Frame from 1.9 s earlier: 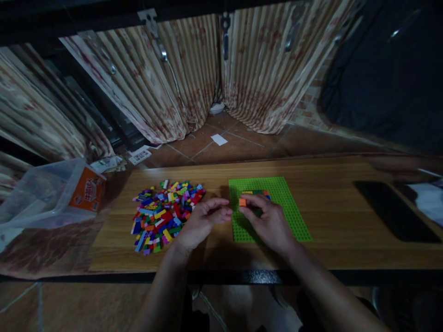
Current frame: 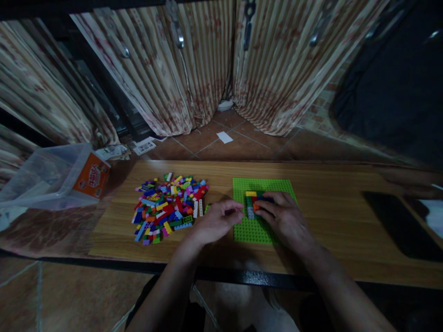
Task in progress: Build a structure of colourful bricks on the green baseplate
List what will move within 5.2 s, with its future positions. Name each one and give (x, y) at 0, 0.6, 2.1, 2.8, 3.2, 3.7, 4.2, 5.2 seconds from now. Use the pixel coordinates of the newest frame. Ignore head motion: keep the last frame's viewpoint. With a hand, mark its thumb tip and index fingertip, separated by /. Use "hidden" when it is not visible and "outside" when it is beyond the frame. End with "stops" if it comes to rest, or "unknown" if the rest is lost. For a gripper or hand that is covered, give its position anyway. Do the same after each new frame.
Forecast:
left hand: (246, 216)/(246, 212) (245, 216)/(246, 212) (245, 216)/(248, 212) (245, 216)/(247, 211) (247, 215)/(250, 212) (251, 218)/(259, 213) (250, 222)/(256, 216) (241, 212)/(248, 203)
right hand: (257, 211)/(255, 205) (257, 212)/(253, 205) (257, 211)/(254, 204) (257, 211)/(254, 203) (269, 205)/(261, 203) (268, 209)/(256, 206) (270, 210)/(254, 208) (279, 201)/(268, 197)

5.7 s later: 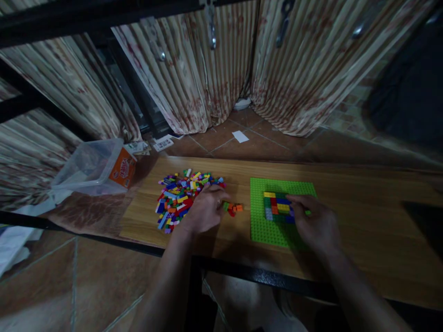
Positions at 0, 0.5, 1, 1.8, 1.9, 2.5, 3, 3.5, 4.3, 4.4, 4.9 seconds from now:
small lime green brick: (226, 206) (224, 205) (227, 198) (274, 201) (289, 197) (284, 209) (283, 211) (283, 211) hidden hidden hidden
left hand: (219, 207)/(232, 201) (221, 209)/(231, 206) (226, 204)/(234, 191) (268, 215)/(277, 197) (270, 214)/(276, 199) (268, 213)/(273, 207) (267, 214)/(273, 210) (268, 215)/(275, 210) (281, 229)/(283, 212) stops
right hand: (296, 203)/(285, 199) (244, 213)/(237, 209) (237, 207)/(229, 207) (275, 205)/(270, 198) (290, 201)/(283, 193) (287, 211)/(280, 207) (284, 212)/(275, 210) (291, 210)/(281, 206) (292, 211)/(290, 209) stops

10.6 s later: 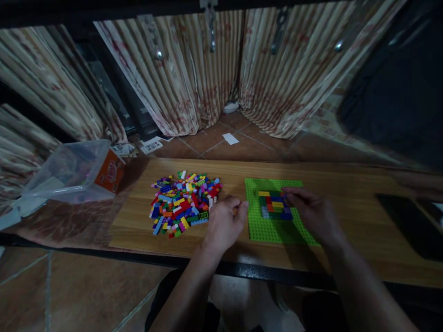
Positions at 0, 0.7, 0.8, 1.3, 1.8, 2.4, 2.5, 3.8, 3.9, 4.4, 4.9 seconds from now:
small purple brick: (284, 195) (286, 208) (286, 208) (283, 208) (283, 209) (283, 210) (283, 210) (283, 211) (283, 211) (286, 210) hidden
left hand: (245, 203)/(242, 218) (264, 210)/(260, 220) (264, 210)/(260, 220) (264, 211)/(260, 221) (264, 211)/(260, 221) (264, 212)/(260, 221) (264, 212)/(260, 220) (264, 214)/(260, 221) (264, 214)/(260, 221) (265, 213)/(264, 216) (282, 227)/(286, 212)
right hand: (286, 194)/(282, 191) (287, 206)/(284, 205) (287, 206)/(282, 205) (285, 206)/(280, 206) (286, 210)/(280, 207) (285, 209)/(280, 211) (285, 210)/(280, 210) (287, 211)/(281, 210) (288, 211)/(281, 210) (300, 207)/(292, 204) (287, 205)/(286, 203)

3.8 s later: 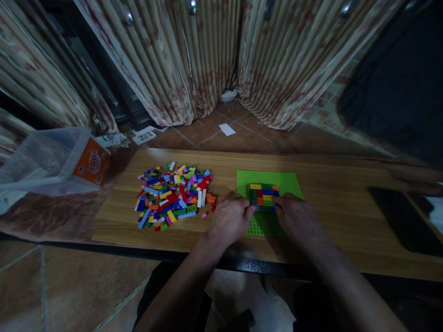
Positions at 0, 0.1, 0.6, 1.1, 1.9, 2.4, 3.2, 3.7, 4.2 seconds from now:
left hand: (253, 208)/(249, 215) (253, 207)/(249, 214) (254, 207)/(254, 209) (272, 220)/(276, 206) (272, 219)/(275, 205) (270, 217)/(275, 204) (258, 205)/(262, 202) (274, 203)/(265, 180) (285, 202)/(276, 181)
right hand: (278, 204)/(272, 204) (279, 205)/(272, 203) (291, 200)/(283, 197) (278, 198)/(278, 196) (277, 199)/(275, 196) (277, 199)/(275, 197) (275, 193)/(272, 192) (245, 190)/(248, 170) (234, 189)/(242, 166)

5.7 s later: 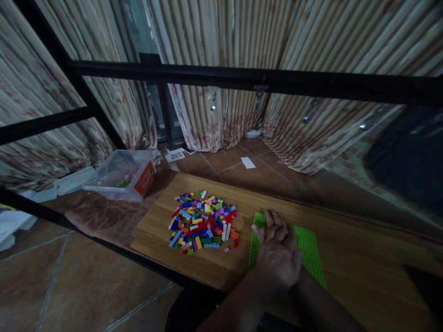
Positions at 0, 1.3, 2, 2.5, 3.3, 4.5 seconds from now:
left hand: (305, 256)/(300, 240) (290, 234)/(289, 222) (267, 235)/(266, 227) unknown
right hand: (260, 231)/(261, 212) (302, 223)/(291, 216) (291, 240)/(290, 244) (289, 238)/(289, 246) (289, 236)/(290, 246) (278, 231)/(273, 225)

